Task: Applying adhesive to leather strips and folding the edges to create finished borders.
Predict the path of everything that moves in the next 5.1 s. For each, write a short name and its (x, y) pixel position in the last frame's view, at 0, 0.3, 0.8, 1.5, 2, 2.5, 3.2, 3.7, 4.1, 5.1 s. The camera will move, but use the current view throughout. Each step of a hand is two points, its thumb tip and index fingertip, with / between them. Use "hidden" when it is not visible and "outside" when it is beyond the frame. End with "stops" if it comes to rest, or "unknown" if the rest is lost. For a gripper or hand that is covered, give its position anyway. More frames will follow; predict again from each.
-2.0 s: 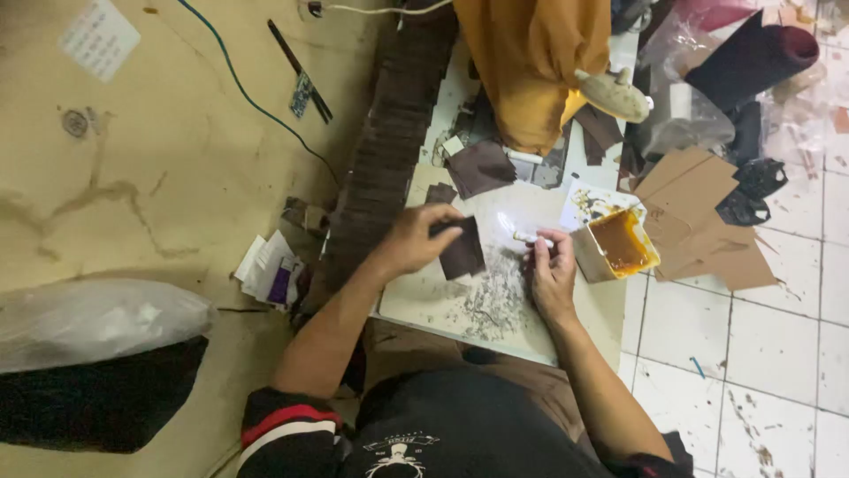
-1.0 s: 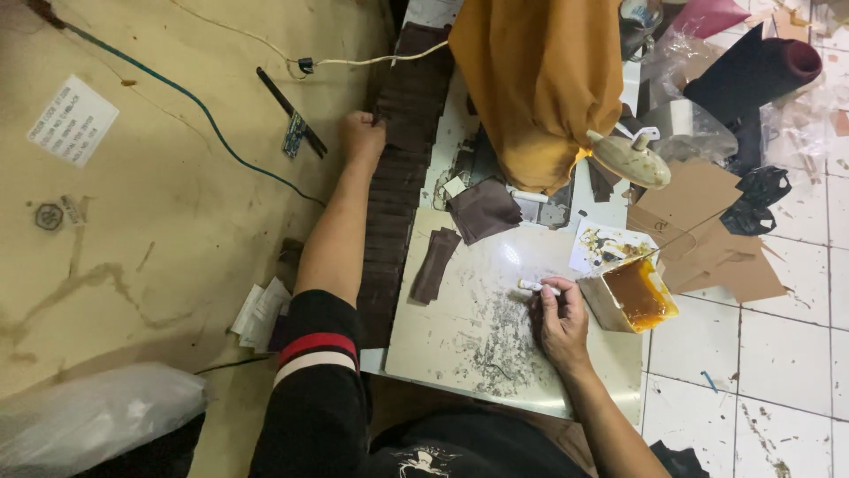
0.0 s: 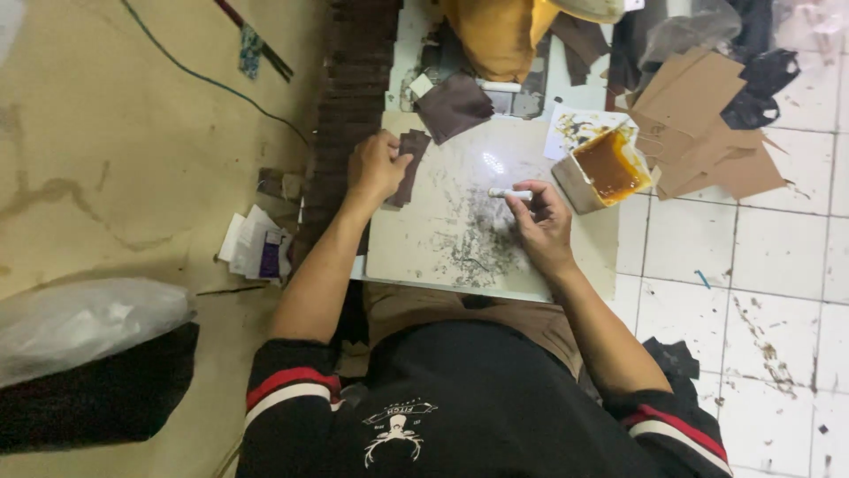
white glue applicator stick: (511, 194) (628, 166) (616, 165) (618, 195) (499, 179) (490, 187) (508, 195) (484, 183) (484, 237) (542, 200)
narrow brown leather strip: (409, 166) (411, 169) (490, 226) (483, 217) (480, 219) (480, 220) (481, 208) (481, 222) (481, 218) (474, 232)
left hand: (409, 160)/(398, 147) (404, 159)/(397, 152) (481, 212)/(483, 207) (471, 212)/(464, 185) (469, 217)/(469, 190) (469, 217)/(470, 192) (467, 218)/(468, 191) (468, 216)/(469, 191) (472, 198)/(469, 185) (490, 194)/(500, 190)
right hand: (512, 194)/(518, 183) (628, 165)/(638, 152) (618, 163)/(616, 146) (622, 190)/(609, 177) (501, 177)/(498, 157) (493, 184)/(488, 167) (506, 199)/(500, 181) (489, 184)/(482, 166) (488, 245)/(480, 222) (558, 213)/(543, 209)

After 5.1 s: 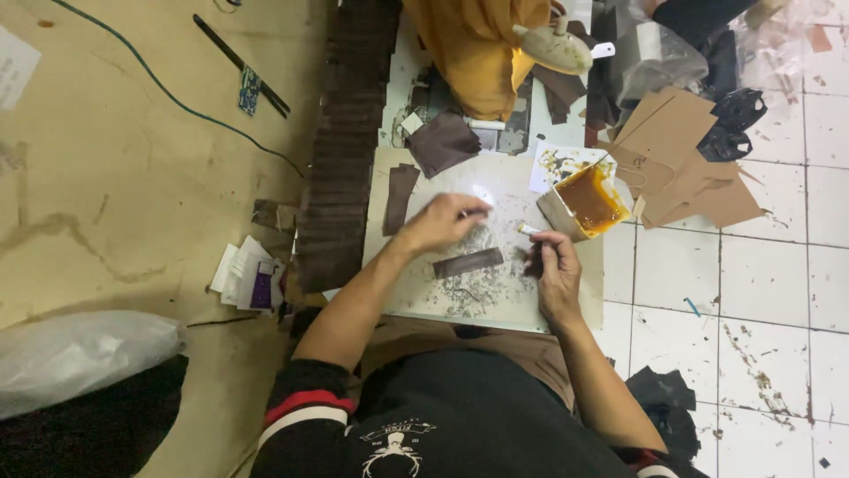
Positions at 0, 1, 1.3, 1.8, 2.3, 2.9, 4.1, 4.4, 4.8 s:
white glue applicator stick: (533, 231) (520, 244) (509, 230) (505, 218) (512, 215) (511, 214) (512, 216) (486, 216) (512, 219)
wide brown rectangular panel: hidden (479, 293) (469, 278) (462, 267) (464, 267) (462, 267) (463, 268) (458, 263) (470, 267)
left hand: (484, 225)/(493, 221) (445, 283)/(459, 289) (440, 282)/(438, 287) (439, 276)/(436, 283) (441, 275)/(436, 284) (437, 275)/(432, 286) (426, 279)/(420, 278) (453, 292)/(452, 270) (468, 300)/(471, 275)
right hand: (549, 243)/(535, 239) (503, 280)/(528, 241) (490, 268)/(510, 234) (487, 251)/(502, 221) (484, 252)/(506, 219) (485, 253)/(508, 218) (492, 251)/(508, 220) (453, 256)/(479, 217) (473, 257)/(503, 219)

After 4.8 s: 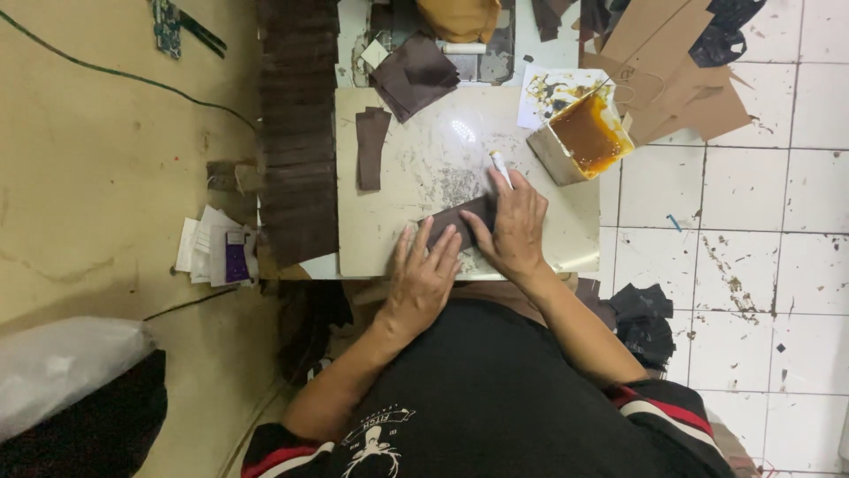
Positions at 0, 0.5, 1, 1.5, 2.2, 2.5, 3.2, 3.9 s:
white glue applicator stick: (501, 167) (628, 151) (601, 128) (606, 138) (467, 157) (444, 161) (457, 215) (451, 163)
wide brown rectangular panel: (459, 226) (459, 230) (466, 236) (438, 218) (431, 211) stops
left hand: (459, 262)/(461, 235) (433, 236)/(423, 211) (443, 242)/(441, 226) (442, 190)/(445, 176) (431, 192)/(427, 171) stops
right hand: (462, 213)/(492, 168) (616, 152)/(625, 137) (598, 130)/(596, 113) (607, 134)/(599, 115) (461, 164)/(455, 146) (446, 161)/(439, 143) (466, 220)/(451, 201) (453, 162)/(449, 144)

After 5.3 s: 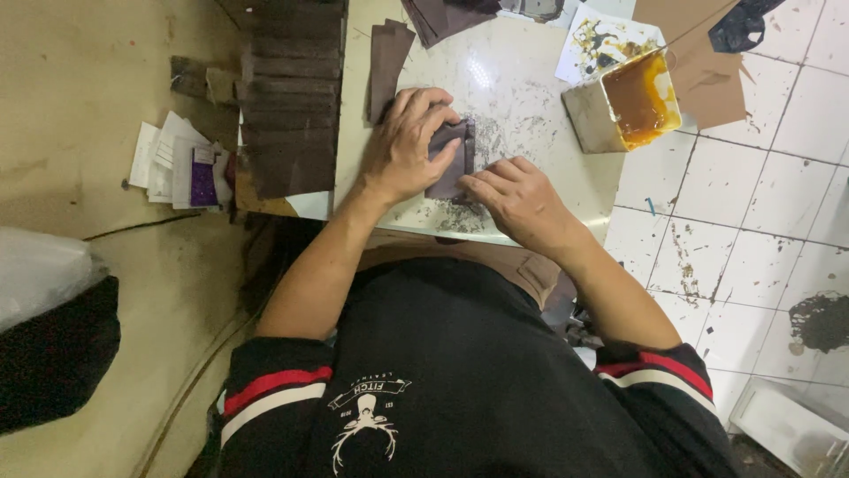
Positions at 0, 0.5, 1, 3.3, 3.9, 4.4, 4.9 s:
white glue applicator stick: (472, 190) (524, 133) (488, 57) (485, 100) (497, 86) (524, 140) (486, 196)
narrow brown leather strip: (470, 154) (469, 161) (326, 1) hidden hidden hidden hidden
wide brown rectangular panel: (448, 162) (449, 167) (321, 39) hidden hidden hidden hidden
left hand: (454, 142)/(455, 124) (450, 146)/(457, 128) (269, 13)/outside unknown
right hand: (476, 186)/(465, 182) (525, 131)/(529, 116) (501, 55)/(499, 44) (495, 94)/(498, 94) (509, 82)/(512, 82) (539, 134)/(536, 127) (496, 194)/(490, 182)

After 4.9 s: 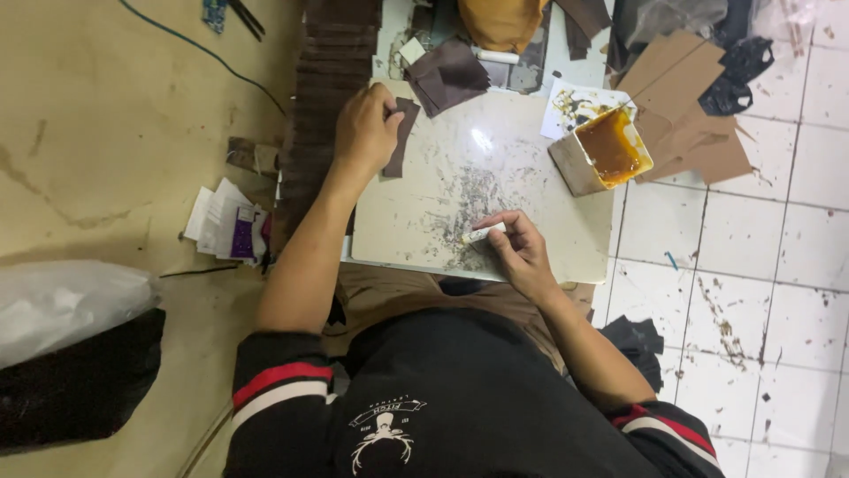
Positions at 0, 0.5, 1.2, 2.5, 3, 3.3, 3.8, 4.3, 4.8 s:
white glue applicator stick: (483, 232) (596, 189) (624, 144) (514, 156) (471, 142) (470, 165) (484, 208) (465, 147) (467, 216)
narrow brown leather strip: (401, 137) (464, 190) (468, 235) (461, 187) stops
left hand: (403, 118)/(393, 108) (466, 167)/(462, 149) (475, 260)/(467, 188) (453, 177)/(449, 150) (450, 181)/(449, 156) (449, 181)/(449, 156) (447, 183)/(446, 157) (449, 185)/(448, 157) (450, 171)/(446, 151)
right hand: (491, 229)/(486, 220) (604, 189)/(610, 177) (622, 141)/(624, 129) (522, 151)/(518, 130) (471, 141)/(469, 127) (470, 164)/(469, 155) (488, 200)/(482, 188) (466, 147)/(463, 137) (471, 215)/(467, 204)

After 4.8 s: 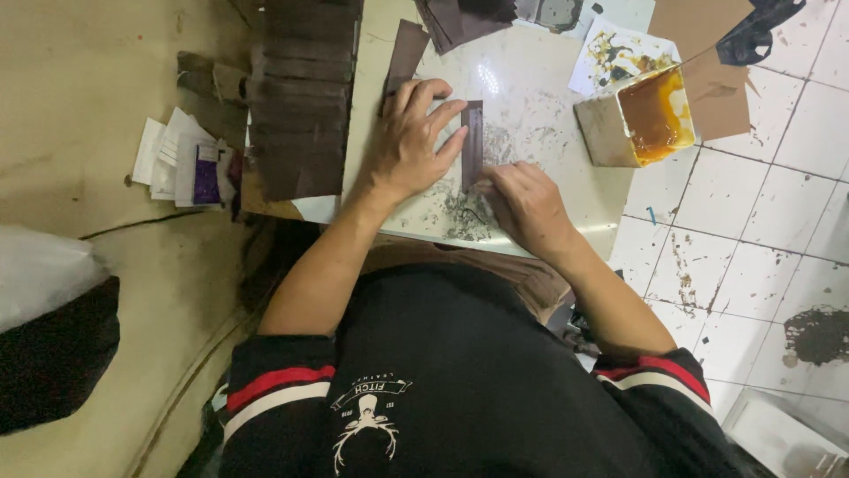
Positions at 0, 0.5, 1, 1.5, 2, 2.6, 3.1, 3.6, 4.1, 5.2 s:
white glue applicator stick: (482, 187) (498, 101) (493, 196) (556, 134) (554, 124) (579, 111) (532, 169) (521, 141) (533, 134) (545, 124)
narrow brown leather strip: (472, 145) (471, 146) (472, 147) (486, 176) (459, 170) stops
wide brown rectangular panel: hidden hidden hidden hidden outside (489, 54) (465, 217) (458, 184) stops
left hand: (464, 128)/(462, 103) (464, 129)/(464, 98) (464, 133)/(464, 108) (480, 179)/(497, 166) (461, 88)/(492, 77) (468, 86)/(469, 86) (439, 214)/(434, 218) (434, 179)/(423, 191) stops
right hand: (487, 186)/(483, 173) (501, 102)/(499, 91) (498, 199)/(493, 184) (567, 136)/(570, 127) (567, 138)/(554, 130) (544, 144)/(580, 114) (499, 202)/(540, 174) (489, 176)/(523, 149) (492, 172)/(533, 140) (489, 168)/(544, 131)

